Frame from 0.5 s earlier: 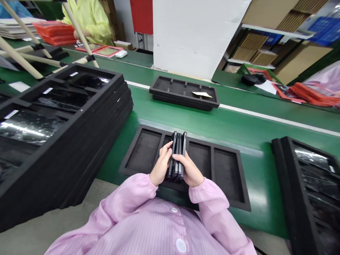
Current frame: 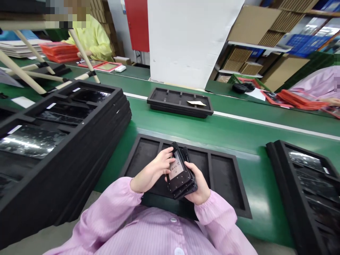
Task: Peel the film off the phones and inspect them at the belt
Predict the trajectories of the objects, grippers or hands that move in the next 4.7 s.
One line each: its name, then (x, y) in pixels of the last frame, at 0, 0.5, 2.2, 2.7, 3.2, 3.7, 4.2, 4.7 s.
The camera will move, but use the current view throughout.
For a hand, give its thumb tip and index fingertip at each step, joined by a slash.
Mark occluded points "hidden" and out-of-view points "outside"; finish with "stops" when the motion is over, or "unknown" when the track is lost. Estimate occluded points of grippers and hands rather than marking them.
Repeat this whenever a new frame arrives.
stack of black phones: (180, 172) (185, 177) (174, 165) (175, 158) (175, 158) (175, 161) stops
left hand: (170, 167)/(171, 149) (180, 198)/(197, 173) unknown
right hand: (184, 162)/(170, 167) (187, 154)/(171, 167) (169, 174)/(172, 147) (170, 170)/(174, 144) (170, 173)/(172, 144) (170, 173)/(172, 146) (169, 174)/(172, 145) (167, 176)/(172, 148)

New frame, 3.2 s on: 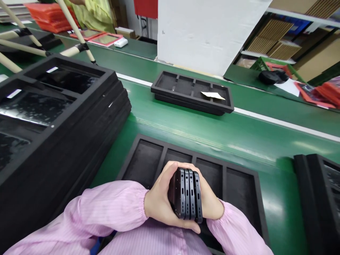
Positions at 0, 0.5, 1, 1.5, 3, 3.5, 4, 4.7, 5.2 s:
stack of black phones: (186, 194) (186, 200) (186, 192) (184, 198) (187, 193) (194, 191) (188, 220) (185, 210) (185, 216)
left hand: (200, 253)/(177, 162) outside/(174, 172) (199, 243)/(170, 158) outside/(166, 163) (203, 232)/(167, 160) (197, 226)/(164, 157) (160, 254)/(212, 194) (186, 243)/(205, 201) outside/(172, 171)
right hand: (175, 209)/(182, 166) (176, 212)/(182, 169) (175, 212)/(181, 165) (172, 214)/(181, 170) (177, 206)/(182, 171) (180, 197)/(195, 181) (191, 216)/(174, 203) (181, 219)/(194, 173) (170, 234)/(186, 181)

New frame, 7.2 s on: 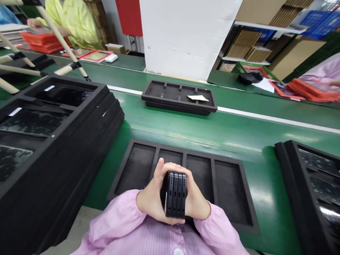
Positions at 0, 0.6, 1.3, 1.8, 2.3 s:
stack of black phones: (175, 194) (176, 195) (176, 191) (176, 189) (180, 184)
left hand: (183, 238)/(162, 158) (184, 237)/(163, 157) (183, 232)/(164, 153) (184, 229)/(163, 151) (189, 220)/(165, 148)
right hand: (164, 211)/(175, 168) (164, 210)/(175, 170) (164, 209)/(176, 166) (163, 205)/(177, 165) (167, 201)/(178, 164)

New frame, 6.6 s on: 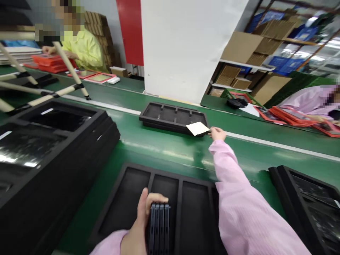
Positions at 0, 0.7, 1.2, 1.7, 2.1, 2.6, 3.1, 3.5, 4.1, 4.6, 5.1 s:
stack of black phones: (159, 229) (163, 246) (163, 246) (164, 245) (164, 245) (165, 244) (166, 244) (166, 244) (165, 246) (168, 250) (169, 250)
pale yellow sticker sheet: (198, 128) (193, 134) stops
tiny round sticker: hidden hidden hidden hidden hidden (169, 241) (170, 240) (170, 239) (173, 239) (176, 238) hidden
left hand: (159, 226)/(151, 184) outside/(149, 199) outside/(149, 199) outside/(150, 199) outside/(151, 200) outside/(152, 199) outside/(151, 201) outside/(151, 200) outside/(154, 202) outside/(154, 204) outside/(153, 205)
right hand: (211, 128)/(210, 128) (182, 221)/(181, 226) (181, 226)/(179, 233) (172, 238)/(163, 244) (174, 234)/(166, 238) (179, 237)/(169, 239) (174, 233)/(169, 240) (177, 232)/(171, 235) (178, 243)/(170, 245) (186, 236)/(175, 235) (183, 248)/(177, 244)

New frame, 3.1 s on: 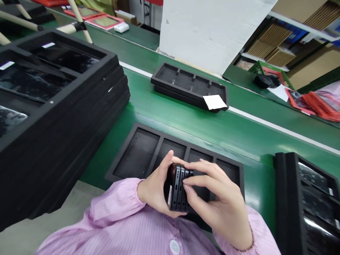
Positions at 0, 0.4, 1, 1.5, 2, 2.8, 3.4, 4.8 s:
stack of black phones: (180, 188) (179, 187) (179, 189) (182, 192) (182, 191) (183, 193) (183, 193) (189, 197)
tiny round sticker: (185, 185) (185, 185) (188, 185) (191, 185) hidden hidden (191, 191) (196, 196)
left hand: (185, 221)/(171, 151) (185, 220)/(171, 151) (188, 220)/(173, 153) (188, 223)/(174, 154) (188, 219)/(173, 155) (189, 222)/(175, 157) (189, 222)/(176, 156) (194, 225)/(181, 163)
right hand: (190, 181)/(185, 184) (192, 180)/(187, 182) (194, 188)/(186, 188) (201, 185)/(191, 182) (196, 193)/(192, 189) (197, 191)/(191, 194) (200, 185)/(192, 185) (201, 205)/(198, 197)

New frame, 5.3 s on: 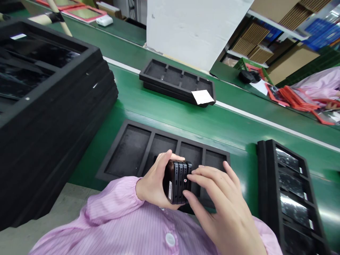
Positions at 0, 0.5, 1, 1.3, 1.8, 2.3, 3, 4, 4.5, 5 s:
stack of black phones: (178, 182) (180, 184) (184, 186) (181, 185) (180, 187) (181, 187) (182, 188) hidden hidden (178, 183)
tiny round sticker: (185, 181) (187, 182) (189, 184) (190, 185) (190, 185) (190, 186) hidden hidden hidden hidden
left hand: (184, 207)/(169, 151) (185, 206)/(172, 153) (190, 206)/(186, 157) (187, 202)/(186, 157) (189, 208)/(189, 162) (188, 204)/(191, 165) (189, 205)/(188, 160) unknown
right hand: (190, 189)/(188, 181) (193, 187)/(191, 183) (205, 193)/(194, 191) (197, 185)/(193, 191) (203, 194)/(193, 199) (196, 188)/(197, 197) (197, 188)/(199, 201) unknown

